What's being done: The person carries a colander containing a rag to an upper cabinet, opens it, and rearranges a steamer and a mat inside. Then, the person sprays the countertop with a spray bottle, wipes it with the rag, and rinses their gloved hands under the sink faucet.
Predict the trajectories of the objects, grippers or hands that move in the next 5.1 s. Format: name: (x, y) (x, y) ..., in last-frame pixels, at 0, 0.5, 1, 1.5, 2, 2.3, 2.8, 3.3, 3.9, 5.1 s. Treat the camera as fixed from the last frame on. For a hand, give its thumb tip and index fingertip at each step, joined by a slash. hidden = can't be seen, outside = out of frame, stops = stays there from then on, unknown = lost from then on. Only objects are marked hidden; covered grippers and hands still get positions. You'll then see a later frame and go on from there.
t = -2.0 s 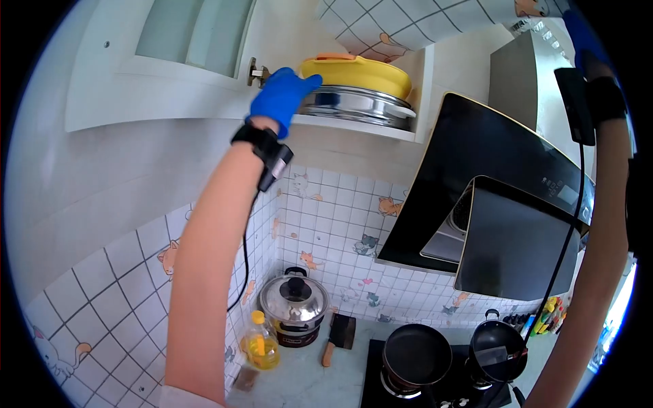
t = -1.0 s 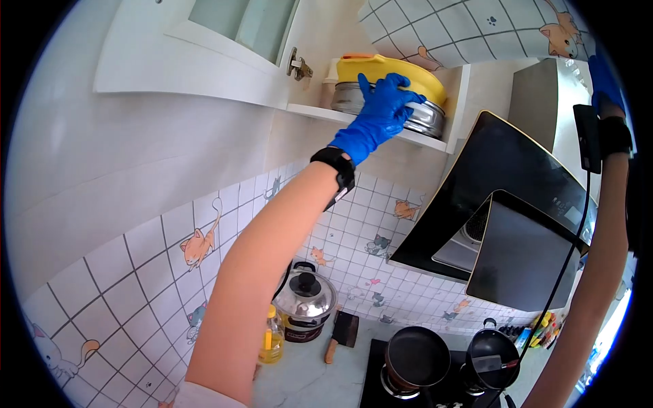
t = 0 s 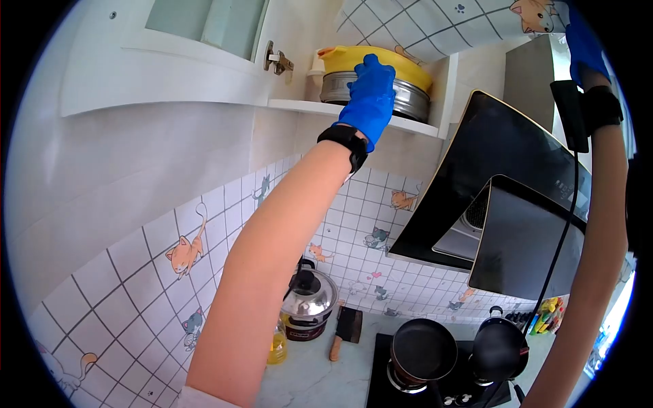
steel steamer stacked with orange and yellow colanders: (375, 84) (376, 86) (376, 85) (382, 89) (382, 89) (382, 89) (382, 89) (382, 89) (382, 89) (369, 67)
rolled white grid mat with cat print: (444, 22) (439, 20) (431, 22) (410, 14) (387, 48) (346, 239) (290, 351) (341, 336) (270, 327) (264, 297)
left hand: (391, 80)/(385, 71) (370, 93)/(377, 74) (358, 93)/(347, 69) (440, 2)/outside unknown

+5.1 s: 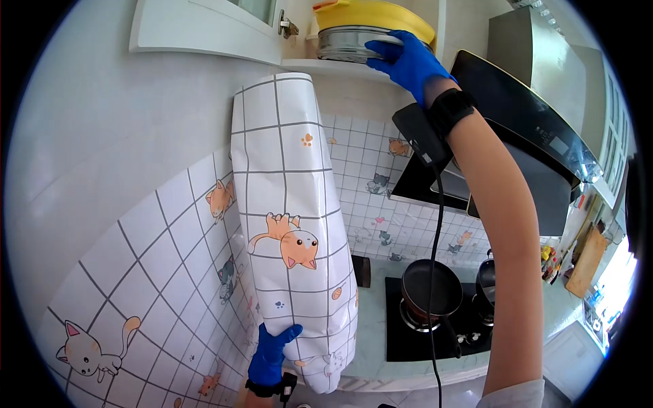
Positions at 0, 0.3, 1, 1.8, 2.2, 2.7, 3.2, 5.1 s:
steel steamer stacked with orange and yellow colanders: (372, 31) (374, 27) (426, 62) (417, 259) (386, 304) (365, 335) (356, 334) hidden
rolled white grid mat with cat print: (294, 233) (285, 241) (265, 239) (236, 271) (237, 269) (243, 245) (303, 192) hidden
left hand: (299, 326)/(290, 308) (295, 338)/(284, 320) (298, 355)/(277, 336) (283, 362)/(260, 349) (275, 348)/(255, 338) (292, 354)/(265, 341) (321, 331)/(297, 313) unknown
right hand: (390, 29)/(381, 33) (398, 66)/(393, 48) (537, 119)/(511, 102) (489, 300)/(473, 290) (439, 338)/(431, 333) (400, 361)/(395, 356) (392, 353)/(381, 350) unknown

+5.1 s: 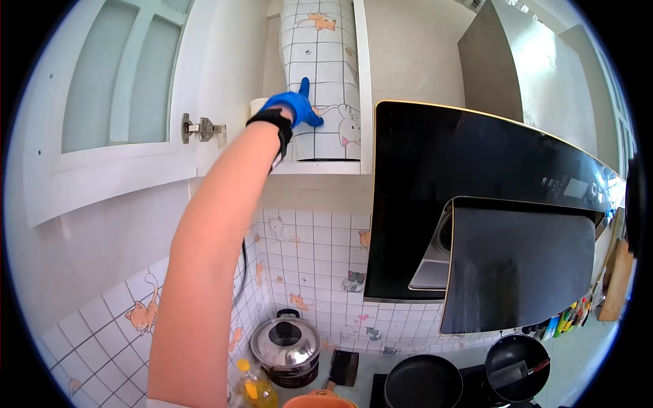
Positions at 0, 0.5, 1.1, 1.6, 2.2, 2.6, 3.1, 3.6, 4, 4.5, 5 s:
white cabinet door with glass panes: (117, 97) (117, 97) (123, 108) (164, 110) (274, 123) (305, 142) hidden hidden hidden hidden hidden

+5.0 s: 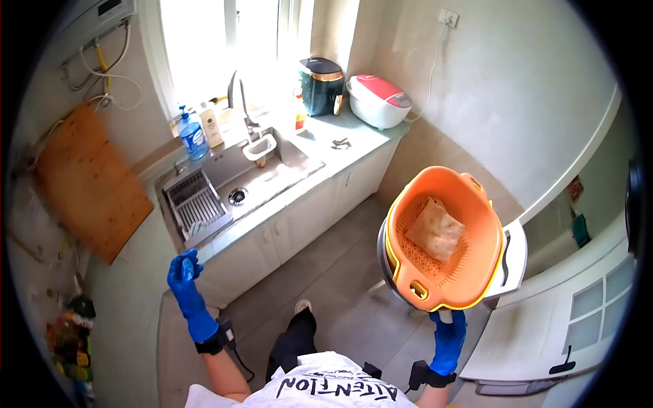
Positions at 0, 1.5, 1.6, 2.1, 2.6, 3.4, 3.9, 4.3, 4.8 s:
steel steamer stacked with orange and yellow colanders: (442, 240) (363, 66) (349, 59) (324, 52) (321, 54) stops
crumpled whitish rag: (341, 144) (341, 144) (341, 144) (341, 144) (341, 144) (341, 144) (331, 145) (343, 148) (308, 137)
left hand: (189, 256)/(193, 251) (270, 112)/(271, 111) (261, 116)/(263, 115) (233, 163)/(232, 161) (256, 146)/(254, 144) (288, 152)/(277, 155) (294, 174)/(282, 176) (297, 136)/(285, 137) (300, 98)/(290, 98)
right hand: (437, 312)/(443, 300) (385, 92)/(383, 89) (375, 79)/(369, 77) (346, 63)/(340, 62) (345, 63)/(340, 65) (290, 155)/(288, 150) (326, 140)/(319, 128) (347, 140)/(341, 136) (310, 133)/(305, 128)

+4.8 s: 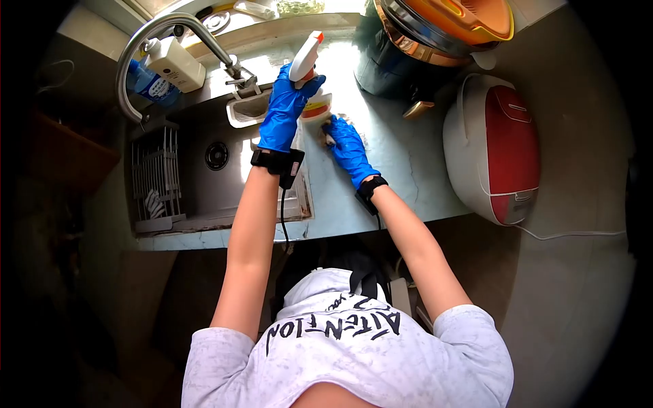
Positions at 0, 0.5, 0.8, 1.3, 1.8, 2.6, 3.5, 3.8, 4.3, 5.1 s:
white spray bottle with orange nozzle: (310, 82) (188, 177) (185, 217) (177, 214) (185, 222) (215, 185) (332, 114) (325, 123) stops
crumpled whitish rag: (332, 131) (326, 75) (274, 57) (279, 87) (277, 115) (295, 195) (313, 213) (255, 230) (234, 227) (132, 232)
left hand: (324, 77)/(308, 64) (191, 166)/(165, 155) (182, 208)/(158, 202) (176, 205)/(155, 199) (184, 212)/(161, 206) (218, 183)/(196, 165) (331, 136)/(310, 102) (185, 258)/(183, 250) (172, 327)/(172, 322) (120, 279)/(122, 275)
right hand: (330, 138)/(326, 124) (322, 76)/(326, 58) (277, 62)/(273, 53) (291, 90)/(278, 79) (291, 120)/(271, 121) (306, 203)/(290, 198) (322, 219)/(305, 212) (261, 240)/(247, 230) (243, 230)/(226, 220) (145, 235)/(129, 228)

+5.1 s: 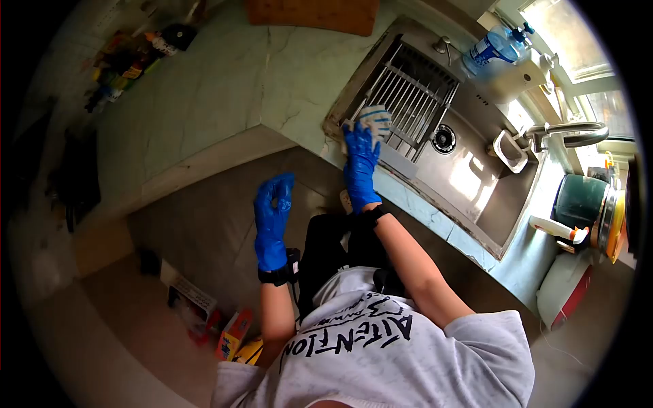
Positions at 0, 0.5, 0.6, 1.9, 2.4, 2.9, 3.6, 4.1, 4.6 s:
crumpled whitish rag: (350, 133) (326, 82) (345, 68) (391, 17) (341, 61) (380, 30) (343, 41) (246, 144) (342, 55)
large wooden cutting board: (311, 14) (311, 14) (311, 14) (311, 14) (311, 14) outside stops
left hand: (286, 182)/(287, 175) (248, 108)/(255, 103) (240, 108)/(248, 103) (282, 89)/(285, 88) (312, 15)/(320, 17) outside (284, 22)/(289, 28) (168, 85)/(180, 78) (158, 108)/(169, 95)
right hand: (358, 150)/(348, 123) (328, 89)/(320, 72) (346, 74)/(340, 57) (397, 16)/(394, 7) (352, 75)/(336, 59) (385, 37)/(379, 22) (343, 51)/(335, 34) (264, 140)/(241, 133) (345, 61)/(337, 51)

